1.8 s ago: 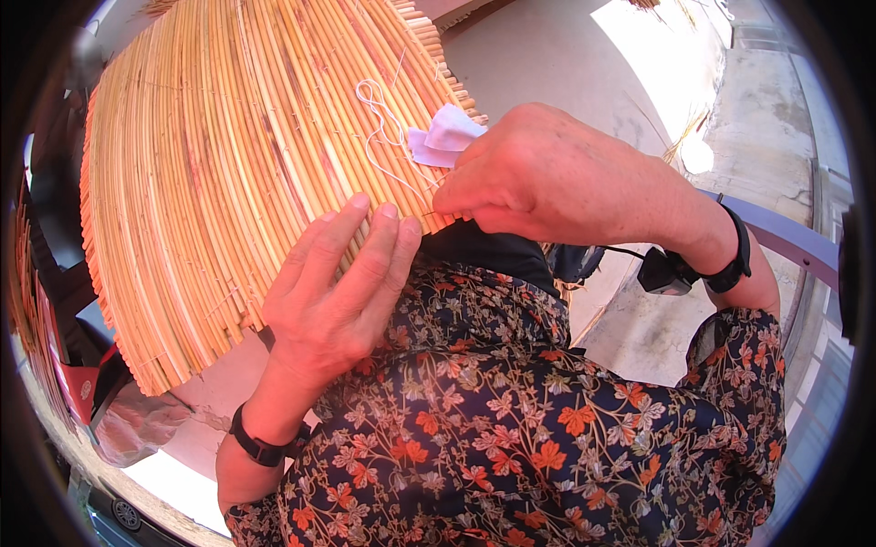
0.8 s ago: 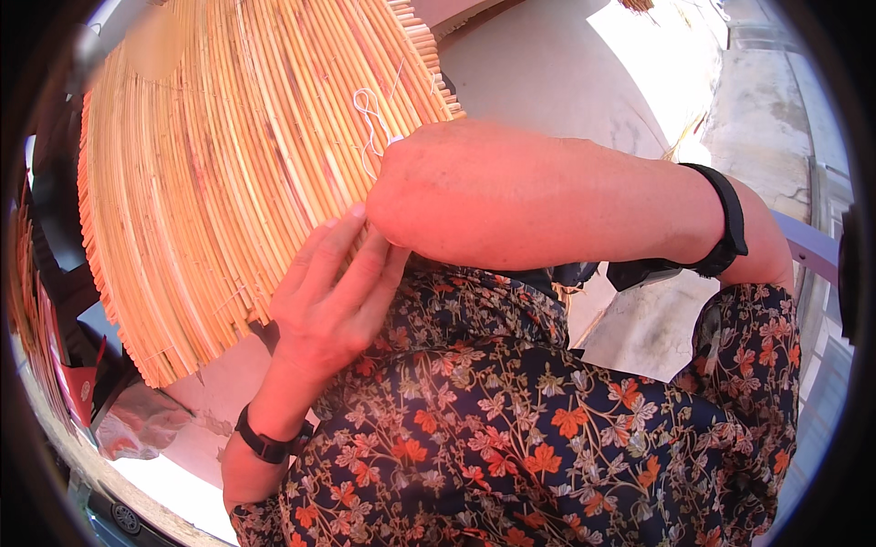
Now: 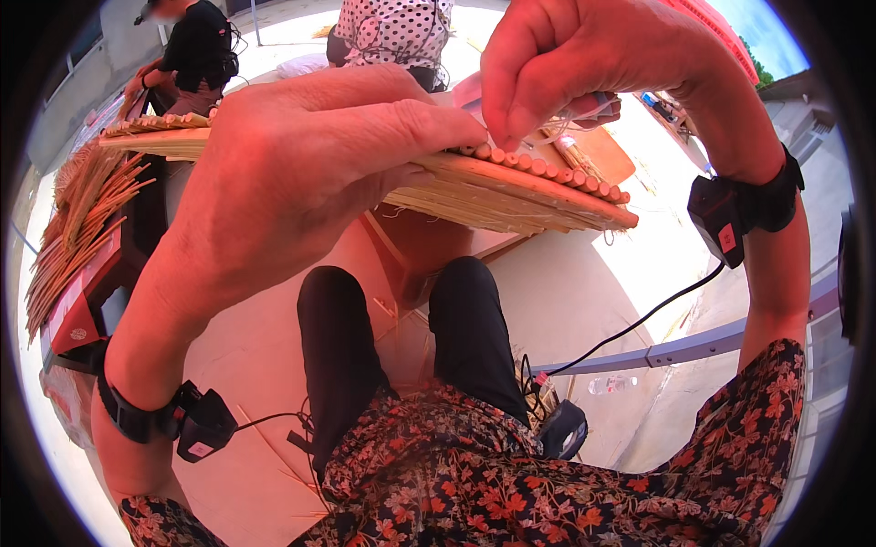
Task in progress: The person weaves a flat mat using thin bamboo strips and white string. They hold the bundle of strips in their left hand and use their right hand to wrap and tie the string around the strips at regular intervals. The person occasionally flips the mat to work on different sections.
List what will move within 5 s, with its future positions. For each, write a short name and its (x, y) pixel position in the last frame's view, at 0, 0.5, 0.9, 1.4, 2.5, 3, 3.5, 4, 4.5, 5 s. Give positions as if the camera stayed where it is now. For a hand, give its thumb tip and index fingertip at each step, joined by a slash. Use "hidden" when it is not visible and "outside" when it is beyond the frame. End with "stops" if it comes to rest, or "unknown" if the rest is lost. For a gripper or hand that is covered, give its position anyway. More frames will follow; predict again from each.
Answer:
bamboo strip mat: (418, 189) (418, 207) (412, 196) (415, 166) (387, 262) (467, 236) (519, 254) (537, 254) (540, 261) (544, 266)
left hand: (402, 169)/(461, 129) (409, 178)/(455, 146) (405, 170)/(452, 139) (396, 130)/(446, 107) (404, 258)/(471, 232) (541, 229)/(590, 198) (541, 227)/(591, 210) (566, 226)/(619, 209) (556, 226)/(608, 212) (561, 230)/(617, 218)
right hand: (511, 135)/(491, 150) (510, 166)/(509, 170) (500, 154)/(506, 153) (498, 122)/(493, 128) (513, 285)/(494, 277) (586, 283)/(581, 267) (617, 294)/(595, 275) (620, 294)/(609, 287) (613, 298)/(604, 291) (612, 298)/(609, 295)

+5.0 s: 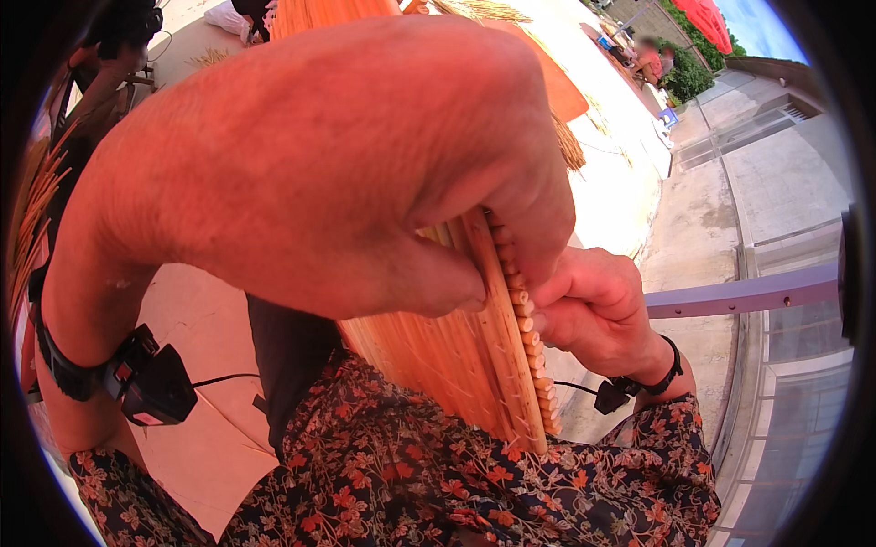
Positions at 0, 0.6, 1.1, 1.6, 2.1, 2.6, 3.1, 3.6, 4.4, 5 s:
bamboo strip mat: (424, 328) (438, 328) (429, 323) (457, 300) (462, 302) (495, 294) (407, 318) (313, 372) (426, 215) (456, 200)
white string with needle: hidden hidden hidden hidden hidden hidden (426, 416) (294, 497) (477, 271) (467, 239)
left hand: (450, 282)/(514, 276) (463, 291)/(521, 279) (474, 300)/(536, 283) (479, 269)/(537, 213) (478, 297)/(522, 257) (494, 339)/(529, 285) (340, 467)/(361, 415) outside (441, 324)/(463, 303) (424, 288)/(461, 265)
right hand: (517, 323)/(513, 322) (529, 326)/(521, 325) (519, 322)/(511, 308) (522, 318)/(522, 310) (527, 332)/(520, 327) (533, 329)/(514, 297) (511, 256)/(498, 218) (427, 291)/(412, 283) (517, 209)/(511, 202) (442, 311)/(438, 311)

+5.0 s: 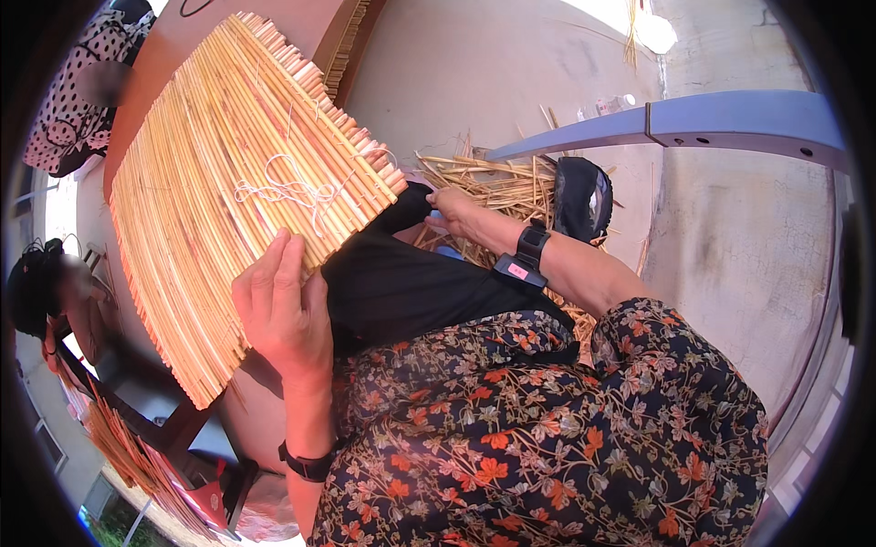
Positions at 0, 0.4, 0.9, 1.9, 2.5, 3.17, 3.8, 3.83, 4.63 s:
bamboo strip mat: (233, 185) (243, 186) (226, 201) (210, 225) (206, 239) (208, 245) (218, 247) stops
white string with needle: (290, 191) (287, 194) (279, 196) (292, 182) (282, 254) (394, 241) (357, 255) (354, 254) (348, 262)
left hand: (304, 273)/(296, 235) (302, 273)/(292, 236) (294, 270)/(283, 236) (307, 292)/(293, 251) (295, 311)/(280, 283) (294, 312)/(281, 288) (303, 310)/(287, 278) (305, 309)/(288, 278) (318, 309)/(293, 273)
right hand: (426, 194)/(423, 197) (423, 207)/(422, 205) (414, 205)/(408, 199) (352, 272)/(326, 241) (411, 138)/(381, 140) (548, 215)/(547, 220) (401, 201)/(381, 201) (400, 206)/(379, 205) (350, 235)/(326, 239)

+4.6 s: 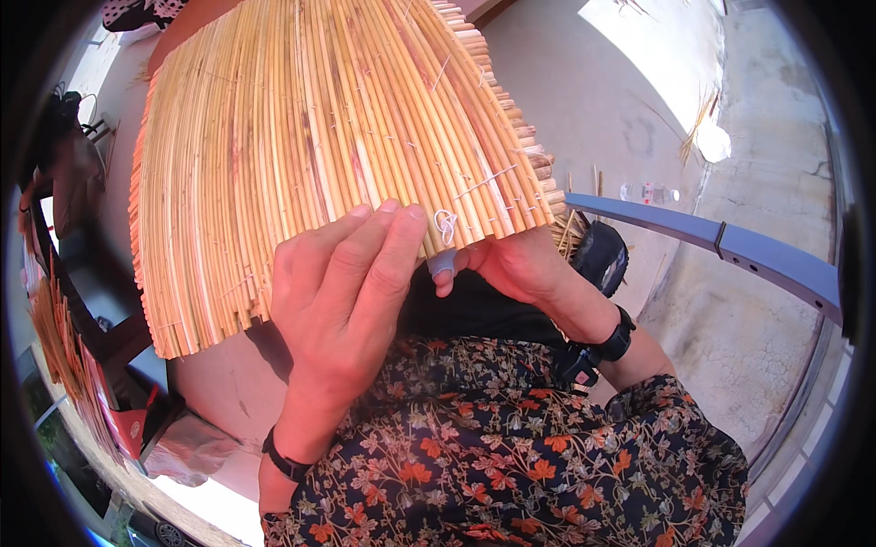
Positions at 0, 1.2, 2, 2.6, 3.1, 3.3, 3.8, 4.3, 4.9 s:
bamboo strip mat: (322, 130) (329, 116) (334, 135) (329, 141) (313, 124) (331, 114) hidden hidden hidden
white string with needle: (445, 226) (427, 227) hidden hidden hidden hidden (484, 330) hidden outside
left hand: (399, 261)/(410, 209) (381, 242)/(397, 194) (381, 237)/(403, 190) (395, 261)/(419, 225) (397, 254)/(421, 217) (394, 239)/(425, 193) unknown
right hand: (466, 200)/(426, 192) (523, 164)/(518, 169) (508, 194)/(508, 199) (506, 200)/(506, 202) (496, 212)/(499, 218) (527, 182)/(523, 185) (603, 216)/(610, 205) unknown

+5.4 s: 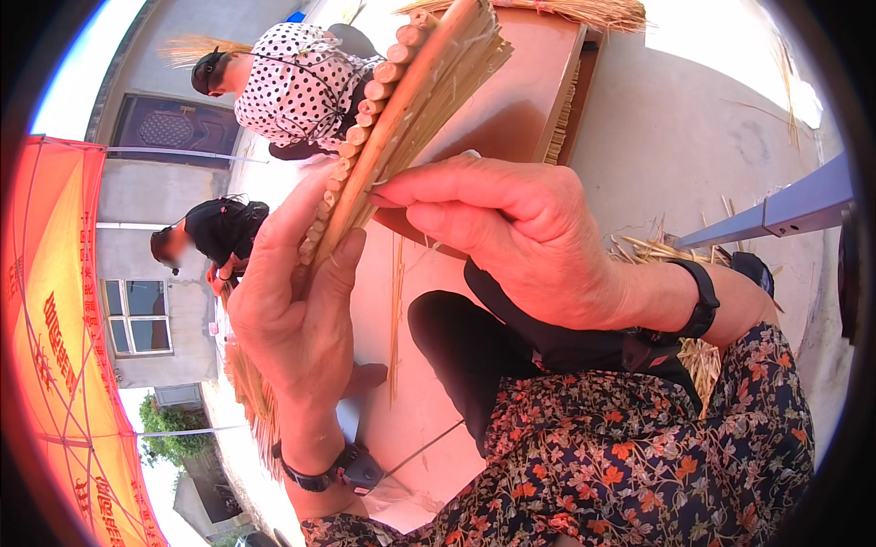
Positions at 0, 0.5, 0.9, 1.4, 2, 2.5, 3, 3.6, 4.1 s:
bamboo strip mat: (408, 116) (409, 117) (409, 117) (476, 199) (513, 243) (520, 243) (512, 239) stops
white string with needle: (408, 230) (409, 226) (416, 230) (516, 327) hidden hidden hidden hidden hidden
left hand: (348, 234)/(320, 173) (352, 239)/(323, 175) (354, 239)/(324, 178) (464, 304)/(477, 263) (540, 344)/(557, 318) (536, 355)/(558, 330) (531, 362)/(542, 337) (520, 367)/(538, 345) (528, 360)/(541, 338)
right hand: (430, 217)/(387, 194) (434, 220)/(390, 196) (432, 218)/(388, 196) (532, 306)/(509, 297) (589, 338)/(564, 324) (581, 335)/(560, 325) (578, 342)/(561, 328) (577, 334)/(555, 334) (574, 331)/(551, 327)

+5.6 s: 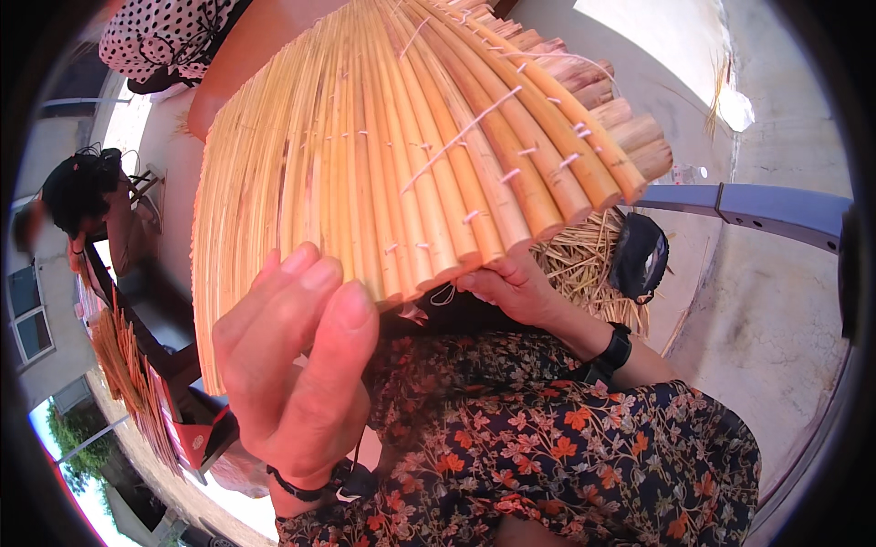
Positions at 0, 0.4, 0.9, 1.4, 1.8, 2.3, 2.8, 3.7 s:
bamboo strip mat: (383, 150) (260, 90) (121, 71) (122, 63) (150, 55) (193, 48) (356, 128) (377, 152)
white string with needle: (443, 294) (393, 297) (334, 241) (178, 310) (144, 299) (266, 334) (420, 334) hidden
left hand: (361, 305)/(361, 277) (256, 287)/(166, 257) (121, 303)/(36, 267) (110, 286)/(31, 241) unknown
right hand: (460, 275)/(454, 276) (457, 276)/(426, 264) (422, 282)/(382, 255) (187, 258)/(106, 226) (163, 265)/(86, 226) (287, 261)/(203, 229) (470, 278)/(428, 262) (480, 270)/(453, 249)

